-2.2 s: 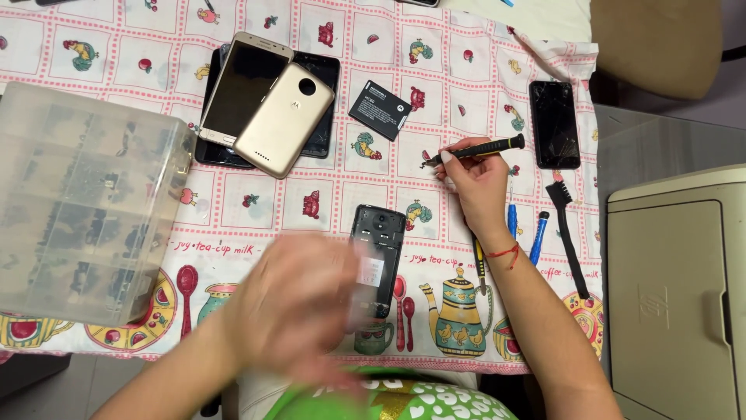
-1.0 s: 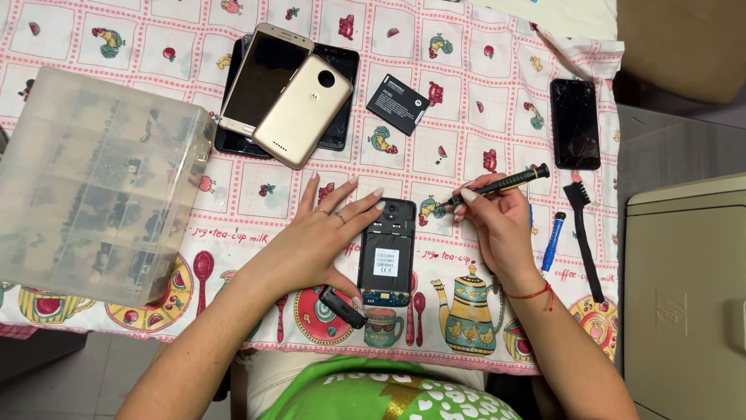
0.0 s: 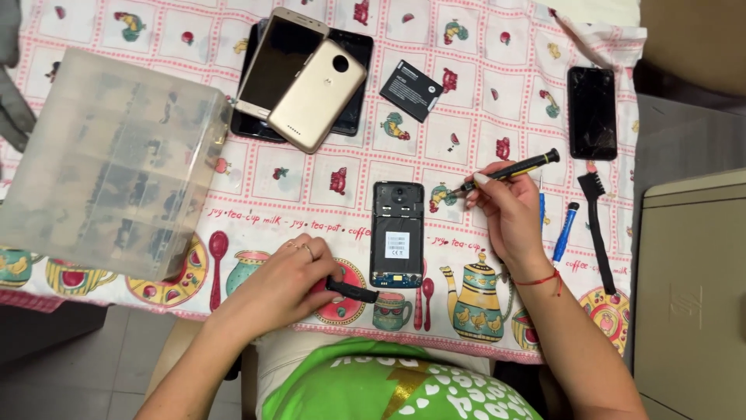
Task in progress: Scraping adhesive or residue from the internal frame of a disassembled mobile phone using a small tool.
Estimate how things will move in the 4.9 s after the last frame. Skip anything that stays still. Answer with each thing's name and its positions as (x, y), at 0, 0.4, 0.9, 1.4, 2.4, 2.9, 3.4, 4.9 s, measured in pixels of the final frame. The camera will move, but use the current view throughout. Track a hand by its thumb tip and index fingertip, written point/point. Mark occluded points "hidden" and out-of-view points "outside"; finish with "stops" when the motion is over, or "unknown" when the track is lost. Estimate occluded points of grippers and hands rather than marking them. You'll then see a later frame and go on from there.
disassembled black phone: (397, 234) (397, 234) (397, 234) (403, 231) (403, 228) (404, 226) (395, 219) (368, 213)
small black plastic phone end cover: (352, 291) (378, 294) (399, 284) (408, 275) (412, 272) (415, 265) (417, 257) (413, 214)
left hand: (336, 299)/(336, 282) (366, 301)/(359, 290) (388, 286)/(383, 279) (401, 288)/(415, 277) (400, 284)/(409, 274) (394, 299)/(434, 269) (400, 277)/(434, 241) (410, 242)/(412, 192)

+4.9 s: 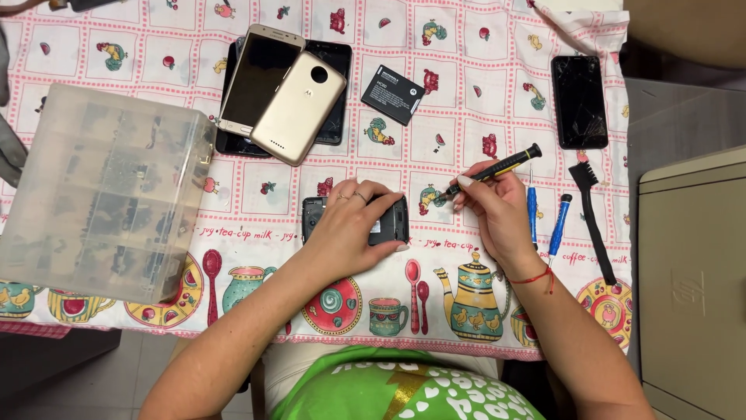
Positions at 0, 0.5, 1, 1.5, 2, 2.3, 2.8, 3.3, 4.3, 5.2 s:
black and yellow precision screwdriver: (488, 173) (488, 173) (488, 171) (488, 174) (465, 196) (458, 204) (449, 211) (452, 210) (427, 224) (413, 214)
small black plastic phone end cover: (401, 218) (400, 218) (400, 218) (398, 241) (399, 248) (400, 244) stops
left hand: (400, 247)/(397, 196) (400, 247)/(392, 188) (401, 247)/(398, 193) (401, 249)/(400, 218) (403, 255)/(400, 249) (403, 260)/(400, 251) (395, 260)/(396, 254) stops
right hand: (461, 179)/(466, 171) (462, 180)/(466, 173) (461, 179)/(465, 172) (460, 181)/(464, 173) (434, 212)/(440, 201) (426, 222)/(429, 210) (418, 232)/(419, 219) (420, 230)/(421, 218) (402, 239)/(406, 228) (415, 226)/(402, 203)

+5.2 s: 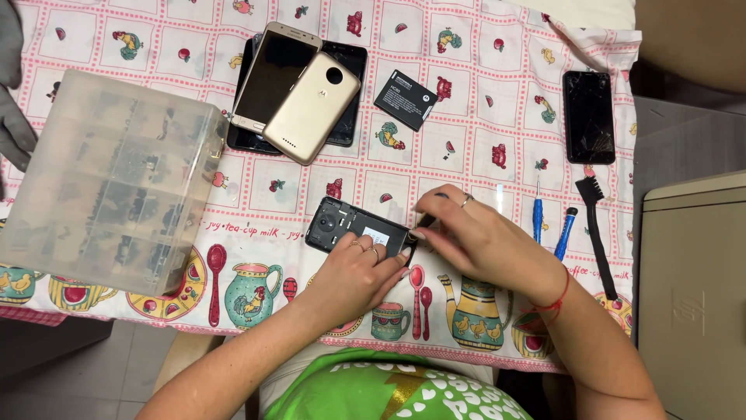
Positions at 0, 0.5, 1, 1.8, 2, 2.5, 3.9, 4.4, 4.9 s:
black and yellow precision screwdriver: (424, 222) (419, 235) (418, 238) (417, 243) hidden hidden (414, 243) stops
right hand: (425, 234)/(414, 209) (419, 234)/(435, 225) (426, 244)/(419, 238) (421, 247)/(432, 236) (409, 245)/(429, 229) (427, 248)/(427, 238) (415, 257)/(418, 234) (423, 243)/(438, 233) (435, 258)/(423, 251)

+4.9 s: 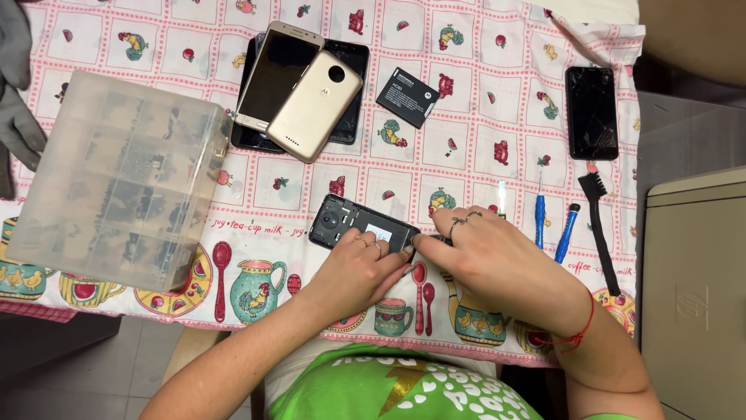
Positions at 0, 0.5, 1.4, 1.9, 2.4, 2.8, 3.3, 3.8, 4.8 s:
black and yellow precision screwdriver: (416, 239) (416, 238) (486, 191) (522, 165) (508, 158) (502, 159) (504, 157) (511, 158) (468, 210)
right hand: (438, 254)/(426, 247) (437, 243)/(432, 233) (485, 188)/(502, 186) (543, 144)/(522, 153) (515, 146)/(520, 148) (508, 147)/(514, 148) (510, 147)/(515, 149) (526, 145)/(526, 148) (467, 201)/(469, 201)

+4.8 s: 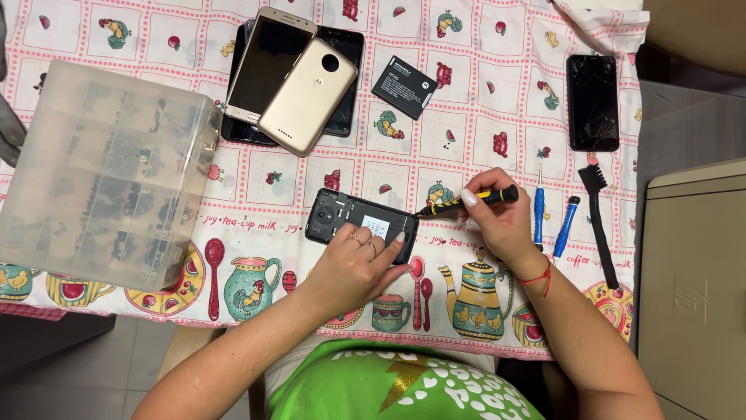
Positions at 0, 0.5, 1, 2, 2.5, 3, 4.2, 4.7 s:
black and yellow precision screwdriver: (466, 203) (465, 204) (465, 206) (485, 202) (502, 184) (531, 150) (521, 146) (525, 146)
right hand: (466, 193)/(468, 194) (463, 196)/(464, 196) (462, 200)/(463, 200) (470, 197)/(463, 191) (484, 189)/(479, 176) (515, 141)/(528, 149) (498, 152)/(498, 148) (505, 149)/(504, 146)

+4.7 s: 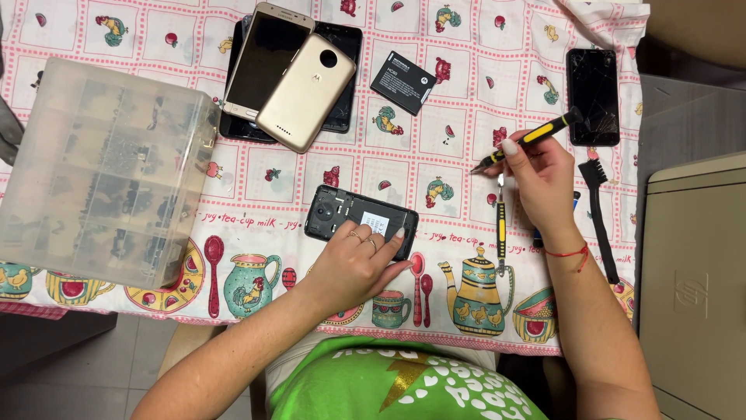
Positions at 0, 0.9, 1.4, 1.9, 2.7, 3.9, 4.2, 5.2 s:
black and yellow precision screwdriver: (525, 141) (461, 183) (459, 184) (459, 185) (428, 190) hidden hidden hidden
right hand: (505, 144)/(503, 141) (445, 188)/(441, 183) (444, 191)/(440, 185) (442, 194)/(439, 185) (434, 184)/(425, 167) (448, 228)/(412, 211) (443, 230)/(409, 211) (438, 229)/(424, 222)

